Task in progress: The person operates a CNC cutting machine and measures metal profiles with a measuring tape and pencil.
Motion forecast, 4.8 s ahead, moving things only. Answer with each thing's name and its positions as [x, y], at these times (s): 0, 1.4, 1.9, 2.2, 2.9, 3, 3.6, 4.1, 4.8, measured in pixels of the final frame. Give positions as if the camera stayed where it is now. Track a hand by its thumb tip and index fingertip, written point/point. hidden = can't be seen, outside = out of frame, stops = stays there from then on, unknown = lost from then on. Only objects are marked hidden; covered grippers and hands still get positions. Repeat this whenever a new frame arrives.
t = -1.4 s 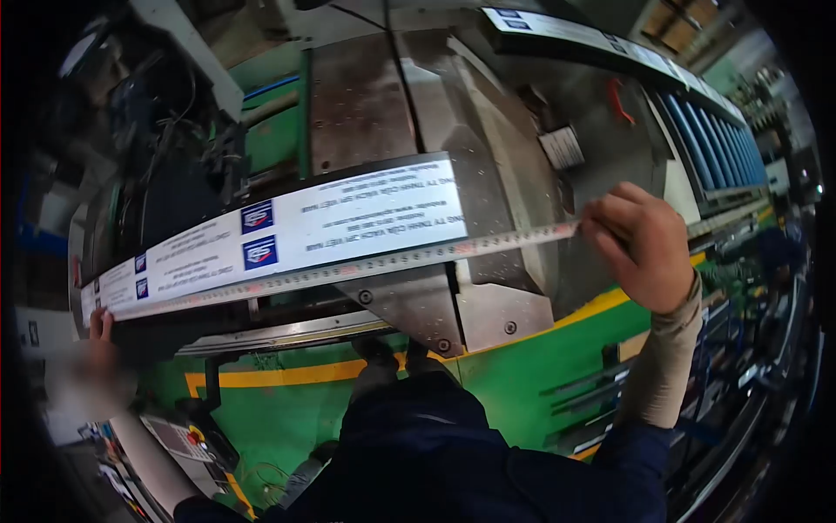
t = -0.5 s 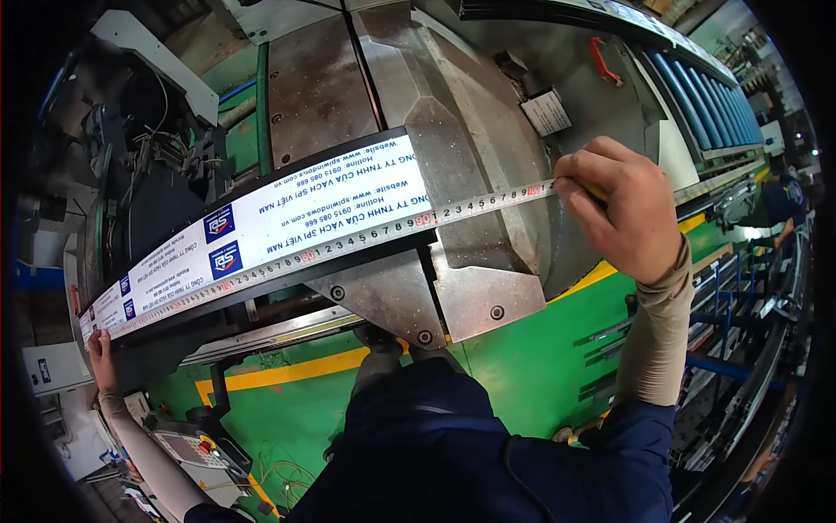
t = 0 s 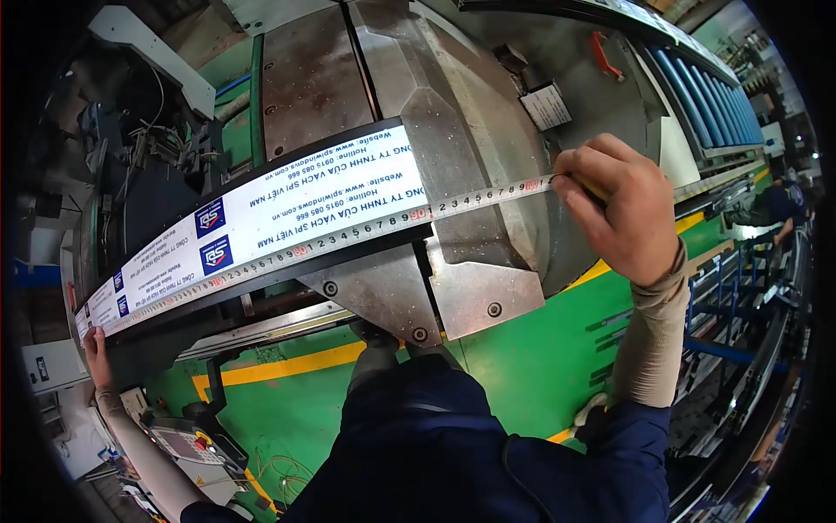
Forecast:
yellow tape measure: [592, 187] [593, 187] [586, 182] [566, 206] [238, 476] [230, 491] [216, 519] [177, 497] [179, 515]
left hand: [96, 332]/[96, 326] [96, 332]/[94, 326] [95, 330]/[94, 324] [88, 344]/[93, 344] [196, 472]/[201, 442] [226, 496]/[217, 463] outside/[248, 522] [170, 507]/[170, 505] [185, 490]/[187, 485]
right hand: [569, 183]/[571, 173] [566, 182]/[566, 171] [566, 178]/[566, 166] [569, 192]/[567, 175] [243, 477]/[226, 456] [232, 499]/[214, 488] outside/[201, 520] [172, 497]/[171, 490] [178, 517]/[173, 505]

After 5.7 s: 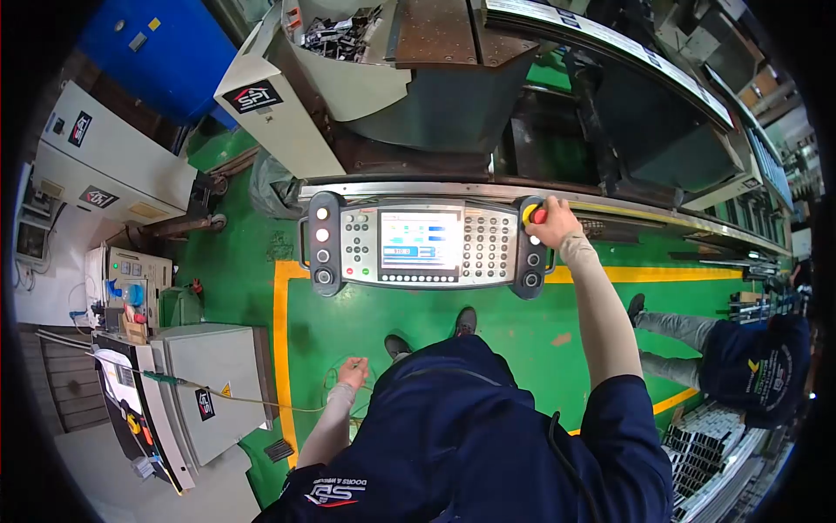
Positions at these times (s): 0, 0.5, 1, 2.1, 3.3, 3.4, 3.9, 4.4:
left hand: [366, 358]/[363, 361] [314, 317]/[314, 320] [309, 245]/[308, 241] [297, 251]/[314, 245] stops
right hand: [531, 227]/[548, 208] [535, 266]/[546, 261] [517, 297]/[551, 271] [464, 289]/[496, 246] [447, 305]/[468, 267] [447, 305]/[469, 267] [466, 337]/[488, 301] [493, 376]/[505, 373]

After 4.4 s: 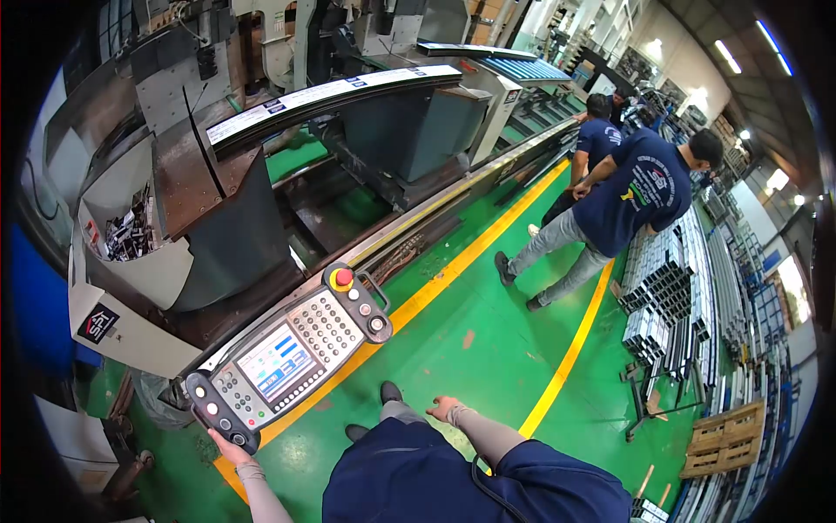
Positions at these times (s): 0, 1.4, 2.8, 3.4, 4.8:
left hand: [208, 431]/[214, 421] [214, 435]/[217, 424] [228, 433]/[219, 431] stops
right hand: [425, 411]/[434, 401] [393, 410]/[396, 406] [349, 414]/[328, 369] [346, 413]/[326, 370] [341, 416]/[328, 373]

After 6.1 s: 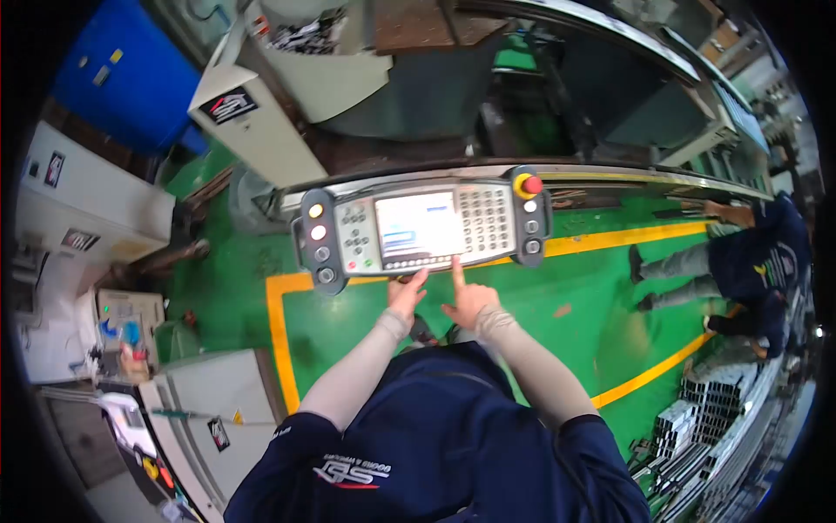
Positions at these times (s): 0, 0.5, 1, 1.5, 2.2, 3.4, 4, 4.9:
black metal profile with white printed film: [601, 22] [601, 22] [601, 22] [601, 22] [604, 21] [669, 330] [618, 351] [638, 430]
left hand: [420, 274]/[410, 270] [425, 271]/[418, 265] [430, 268]/[421, 267] [425, 265]/[417, 268] [424, 262]/[419, 260] [425, 260]/[425, 262] [380, 268]/[385, 266] [362, 265]/[368, 262]
right hand: [447, 308]/[463, 256] [451, 307]/[463, 256] [453, 307]/[461, 255] [543, 217]/[544, 215] [620, 23]/[610, 21] [700, 354]/[697, 345] [663, 366]/[658, 370] [632, 416]/[619, 435]

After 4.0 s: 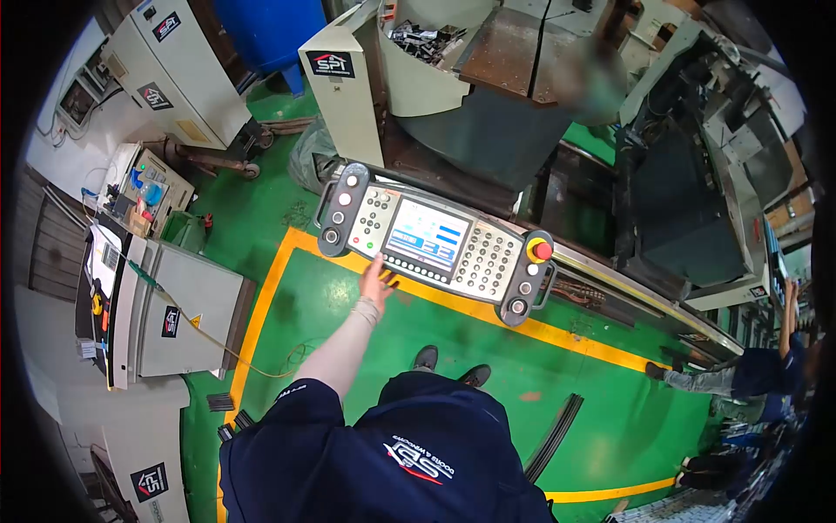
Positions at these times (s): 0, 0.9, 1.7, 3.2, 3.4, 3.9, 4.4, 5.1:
black metal profile with white printed film: [551, 445] outside [579, 509] [552, 435] [551, 429] [549, 424] [551, 423] [544, 420]
left hand: [378, 256]/[384, 258] [365, 245]/[373, 248] stops
right hand: [589, 483]/[582, 486] [535, 517]/outside [518, 485]/[518, 511] [476, 452]/[490, 468] [476, 451]/[491, 465] stops

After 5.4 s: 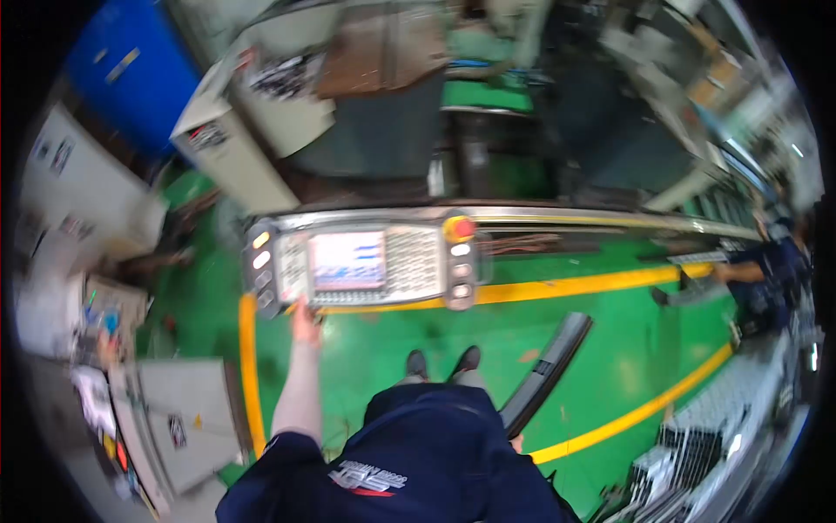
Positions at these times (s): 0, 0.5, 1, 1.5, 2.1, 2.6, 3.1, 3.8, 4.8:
left hand: [299, 299]/[307, 294] [297, 295]/[303, 292] [297, 295]/[306, 293] [297, 295]/[306, 292] [297, 296]/[305, 292] [298, 295]/[305, 292] [298, 295]/[306, 291] [302, 295]/[307, 296] [323, 302]/[323, 298]

